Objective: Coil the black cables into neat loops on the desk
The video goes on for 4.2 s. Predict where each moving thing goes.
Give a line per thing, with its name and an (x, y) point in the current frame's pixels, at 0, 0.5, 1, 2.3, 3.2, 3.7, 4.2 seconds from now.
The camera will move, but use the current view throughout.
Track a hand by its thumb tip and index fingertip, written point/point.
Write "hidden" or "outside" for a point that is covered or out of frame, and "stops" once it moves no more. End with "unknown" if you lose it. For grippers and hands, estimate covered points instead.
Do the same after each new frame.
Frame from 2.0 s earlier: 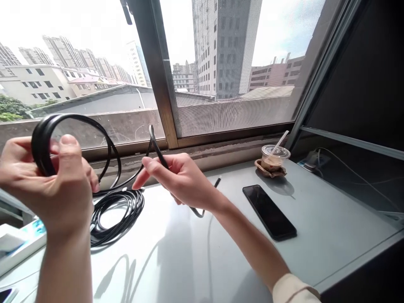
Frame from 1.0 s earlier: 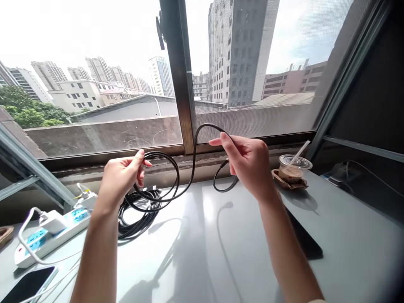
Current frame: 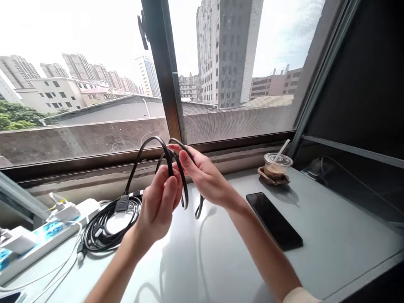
black HDMI cable: (167, 168) (173, 174) (180, 172) (171, 160) (159, 159) (160, 165) (166, 169)
left hand: (176, 179)/(179, 188) (191, 196)/(187, 202) (167, 162)/(167, 163) unknown
right hand: (177, 152)/(166, 148) (178, 160)/(168, 153) (191, 154)/(176, 147) (181, 163)/(169, 146) (171, 162)/(182, 123) (177, 157)/(169, 142) (192, 144)/(182, 141)

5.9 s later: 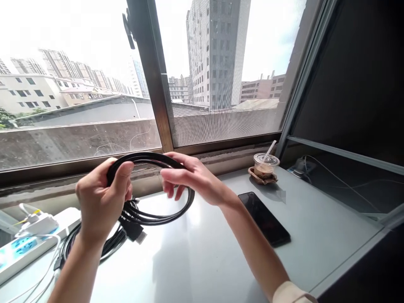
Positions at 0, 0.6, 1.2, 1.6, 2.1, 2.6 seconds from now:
black HDMI cable: (151, 189) (150, 186) (158, 185) (172, 176) (176, 194) (180, 207)
left hand: (134, 164)/(124, 187) (130, 157)/(115, 186) (146, 159)/(139, 178) (164, 175)/(161, 171) (161, 191)/(159, 187) (156, 193)/(154, 196)
right hand: (156, 175)/(150, 170) (165, 161)/(148, 152) (166, 160)/(159, 156) (184, 152)/(181, 148) (186, 182)/(186, 176) (189, 190)/(192, 188)

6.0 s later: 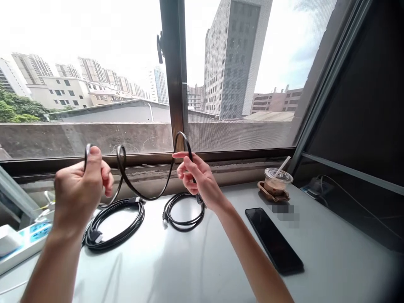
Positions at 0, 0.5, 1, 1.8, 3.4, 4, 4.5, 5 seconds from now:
black HDMI cable: (142, 175) (160, 182) (178, 183) (177, 183) (176, 200) (178, 184) (183, 190) (171, 182)
left hand: (109, 157)/(110, 173) (104, 161)/(107, 199) unknown
right hand: (182, 159)/(173, 158) (186, 163)/(175, 153) (171, 165)/(172, 157) (169, 183)/(171, 169) (185, 165)/(173, 162) (180, 186)/(169, 162) (181, 175)/(172, 165) (177, 187)/(160, 172)

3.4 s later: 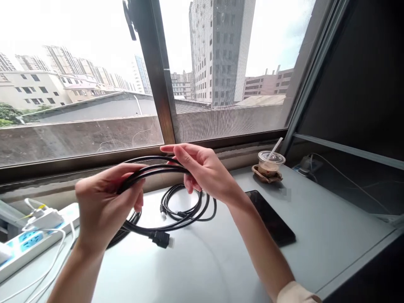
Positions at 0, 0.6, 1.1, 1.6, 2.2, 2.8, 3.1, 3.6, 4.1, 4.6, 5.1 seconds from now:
black HDMI cable: (165, 194) (167, 176) (169, 183) (154, 175) (153, 153) (168, 160) (170, 175) (156, 178) (159, 187) (162, 189) (178, 177)
left hand: (147, 177)/(150, 170) (160, 169)/(155, 171) (151, 162)/(151, 184) unknown
right hand: (170, 155)/(157, 153) (167, 178)/(150, 153) (166, 166)/(156, 156) (159, 180)/(138, 165) (168, 155)/(175, 121) (189, 138)/(186, 129) (181, 147)/(177, 140) (173, 153)/(173, 148) (171, 153)/(167, 180) (158, 166)/(151, 157) (188, 151)/(186, 147)

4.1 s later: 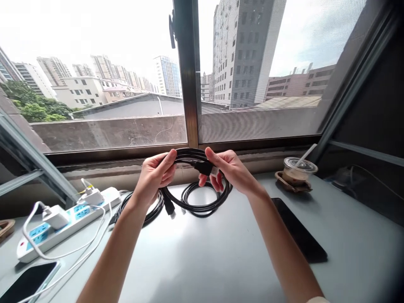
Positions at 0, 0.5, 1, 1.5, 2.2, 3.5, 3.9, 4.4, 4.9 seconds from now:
black HDMI cable: (194, 178) (194, 182) (204, 173) (203, 196) (202, 200) stops
black HDMI cable: (140, 209) (140, 209) (140, 209) (140, 209) (125, 218) (103, 208) (97, 182) (143, 193) (205, 155)
left hand: (177, 152)/(167, 172) (179, 150)/(167, 172) (196, 168)/(188, 173) (191, 189)/(189, 185) (165, 190)/(155, 194) (126, 171)/(126, 179) (117, 143)/(128, 151) (172, 152)/(175, 156) (120, 139)/(144, 151)
right hand: (208, 149)/(198, 173) (192, 160)/(185, 152) (213, 149)/(210, 146) (212, 188)/(212, 184) (214, 187)/(214, 182) (229, 162)/(229, 164) (194, 180)/(197, 184) (176, 186)/(171, 188) (266, 125)/(257, 117)

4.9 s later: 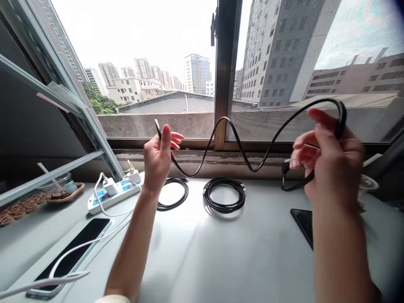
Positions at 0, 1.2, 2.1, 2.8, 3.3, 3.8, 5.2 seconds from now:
black HDMI cable: (243, 147) (226, 176) (222, 171) (254, 163) (245, 147) (238, 158) (221, 165)
left hand: (169, 127)/(182, 140) (224, 164)/(230, 165) (209, 154)/(191, 169) unknown
right hand: (316, 122)/(304, 113) (239, 169)/(232, 149) (242, 156)/(237, 141) (245, 159)/(238, 144) (261, 142)/(265, 130) (241, 148)/(247, 133) (232, 162)/(234, 185)

